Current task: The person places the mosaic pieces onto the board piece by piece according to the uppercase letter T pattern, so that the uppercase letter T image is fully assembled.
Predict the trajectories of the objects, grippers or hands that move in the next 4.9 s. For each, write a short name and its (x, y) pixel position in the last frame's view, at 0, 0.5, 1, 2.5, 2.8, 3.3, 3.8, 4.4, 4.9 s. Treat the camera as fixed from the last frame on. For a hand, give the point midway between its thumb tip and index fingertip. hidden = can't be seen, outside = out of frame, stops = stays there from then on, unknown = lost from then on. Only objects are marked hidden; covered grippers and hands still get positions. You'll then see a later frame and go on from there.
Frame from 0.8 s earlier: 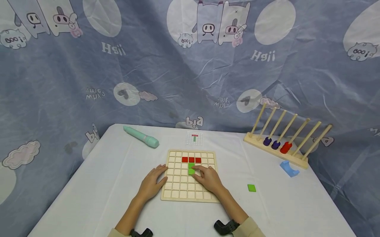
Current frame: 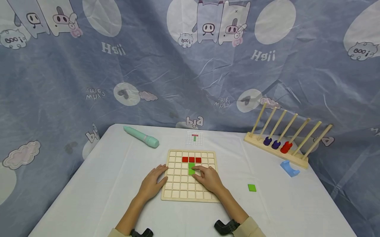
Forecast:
green square mosaic tile: (252, 188) (252, 188) (252, 188) (252, 188) (252, 188) (252, 188) (252, 188) (250, 187) (234, 182)
right hand: (196, 173) (201, 177) (229, 183) (257, 188) (257, 189) (257, 189) (258, 189) (255, 189) (239, 183)

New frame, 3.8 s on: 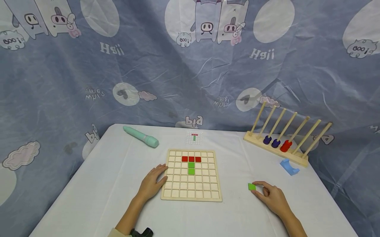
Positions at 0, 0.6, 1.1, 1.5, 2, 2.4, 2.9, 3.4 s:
green square mosaic tile: (252, 187) (249, 186) (233, 181) (214, 177) (194, 178) stops
right hand: (257, 188) (254, 188) (238, 182) (218, 178) (198, 179) stops

